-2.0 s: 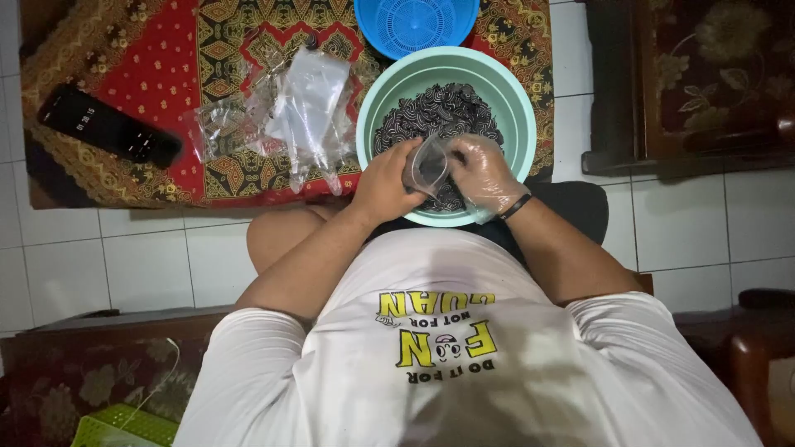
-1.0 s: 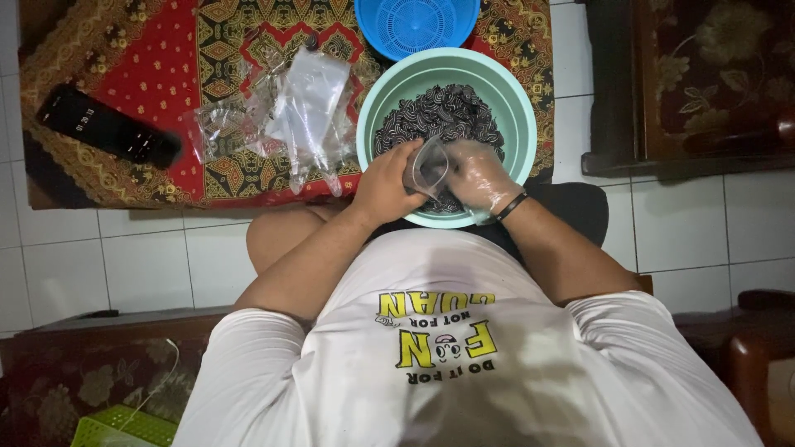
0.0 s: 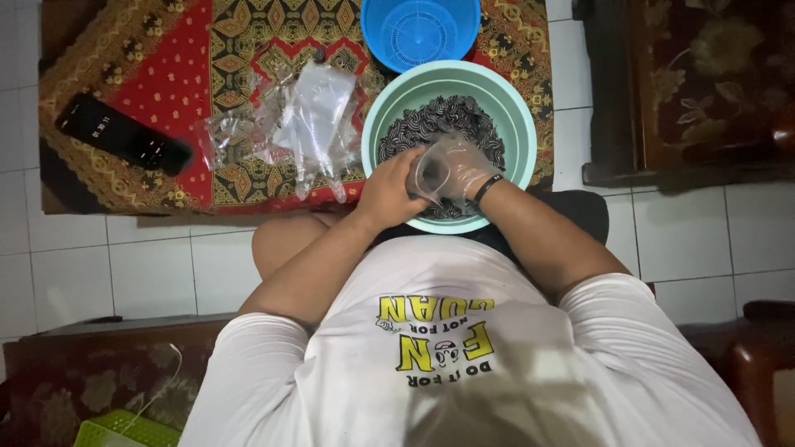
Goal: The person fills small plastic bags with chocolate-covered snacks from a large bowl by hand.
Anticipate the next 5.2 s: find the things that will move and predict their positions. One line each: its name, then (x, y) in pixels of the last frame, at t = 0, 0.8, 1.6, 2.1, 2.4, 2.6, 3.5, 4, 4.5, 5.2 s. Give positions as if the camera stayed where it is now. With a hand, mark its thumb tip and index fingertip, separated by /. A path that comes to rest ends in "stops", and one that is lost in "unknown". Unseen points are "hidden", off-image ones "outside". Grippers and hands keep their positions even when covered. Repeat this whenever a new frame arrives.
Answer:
small clear plastic bag of snacks: (429, 174) (431, 171) (430, 171) (430, 171) (430, 171) (427, 157) (434, 174) stops
right hand: (418, 181)/(429, 168) (447, 179)/(449, 175) (431, 187)/(439, 177) (445, 194)/(449, 191) (446, 190)/(449, 185) (445, 189)/(448, 184) (450, 165)/(447, 169) (444, 166)/(445, 176) (456, 154)/(457, 153) (455, 192)/(458, 194)

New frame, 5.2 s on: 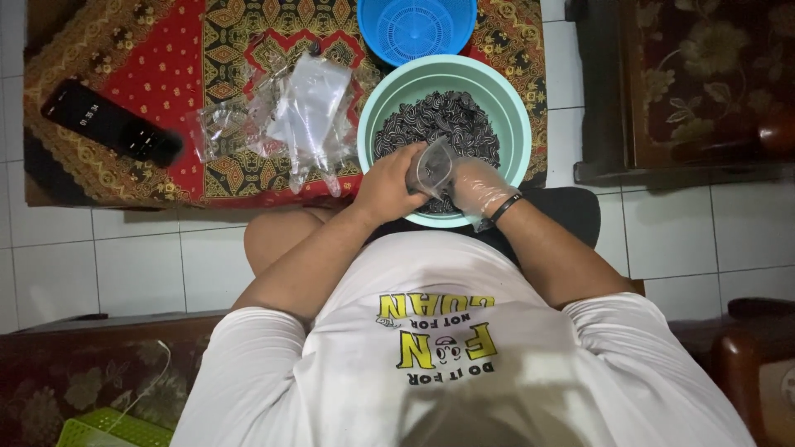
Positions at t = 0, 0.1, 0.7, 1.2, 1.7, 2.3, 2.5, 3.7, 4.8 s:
right hand: (450, 185)/(452, 188) (450, 187)/(453, 189) (467, 142)/(464, 145) (444, 158)/(431, 156) (454, 156)/(439, 159) (450, 181)/(457, 185) (441, 198)/(453, 192) (453, 146)/(456, 131) (443, 153)/(440, 152)

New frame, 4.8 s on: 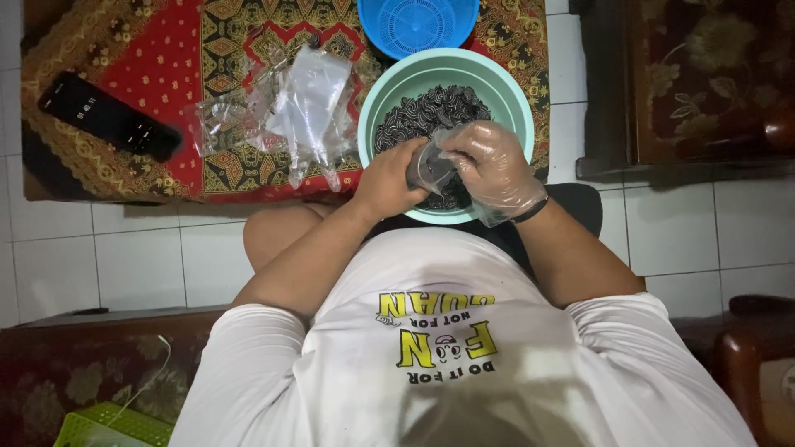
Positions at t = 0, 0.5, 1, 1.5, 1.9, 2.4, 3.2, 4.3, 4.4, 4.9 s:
right hand: (444, 148)/(441, 148) (447, 155)/(438, 156) (444, 156)/(437, 157) (446, 152)/(443, 160) (446, 188)/(448, 195) (451, 178)/(461, 179) (455, 181)/(453, 177) (449, 155)/(451, 162) (449, 149)/(448, 147) (457, 147)/(461, 157)

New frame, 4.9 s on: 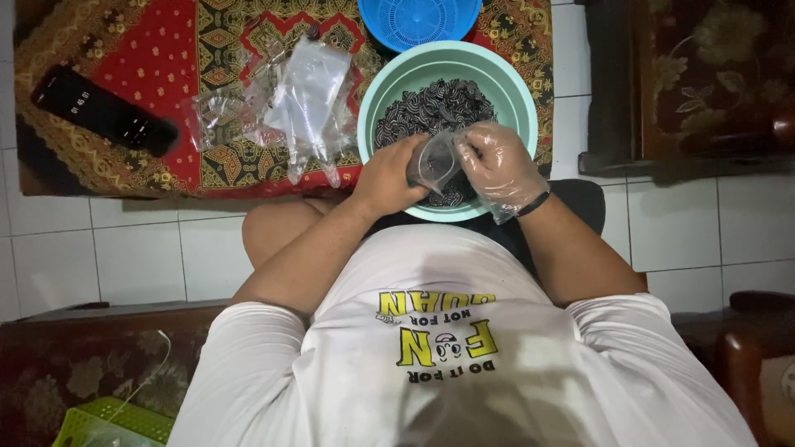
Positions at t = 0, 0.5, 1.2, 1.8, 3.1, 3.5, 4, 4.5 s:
right hand: (459, 144)/(464, 155) (456, 151)/(470, 163) (456, 146)/(453, 143) (459, 143)/(456, 141) (449, 181)/(456, 169) (454, 171)/(456, 167) (465, 135)/(458, 144) (472, 118)/(468, 124)

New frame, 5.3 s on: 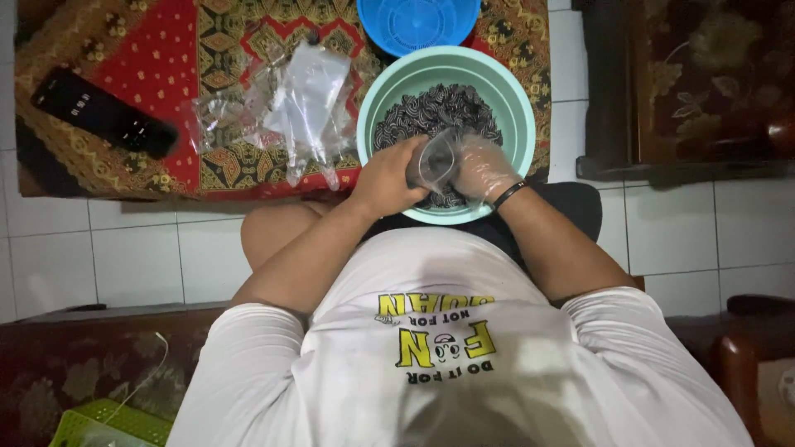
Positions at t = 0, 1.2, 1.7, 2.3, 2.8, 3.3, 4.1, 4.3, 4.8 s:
right hand: (449, 169)/(457, 165) (470, 141)/(466, 138) (447, 152)/(442, 145) (439, 174)/(441, 170) (454, 187)/(459, 195) (474, 138)/(470, 128) (460, 122)/(457, 133) (432, 166)/(432, 159) (434, 194)/(444, 191)

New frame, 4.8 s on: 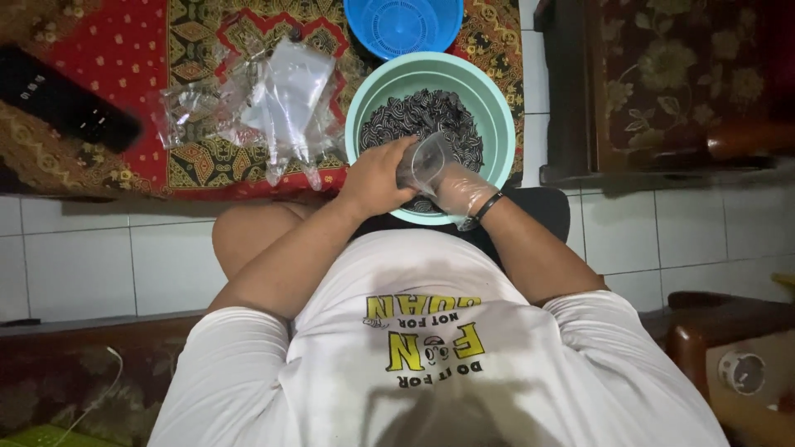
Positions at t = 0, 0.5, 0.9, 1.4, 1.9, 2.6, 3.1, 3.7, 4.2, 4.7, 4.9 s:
right hand: (422, 195)/(431, 193) (439, 165)/(438, 167) (446, 153)/(446, 150) (444, 119)/(441, 116) (439, 177)/(438, 172) (429, 166)/(427, 164) (449, 148)/(444, 145) (447, 156)/(442, 152) (450, 156)/(443, 150) (426, 169)/(429, 161) (413, 189)/(420, 185)

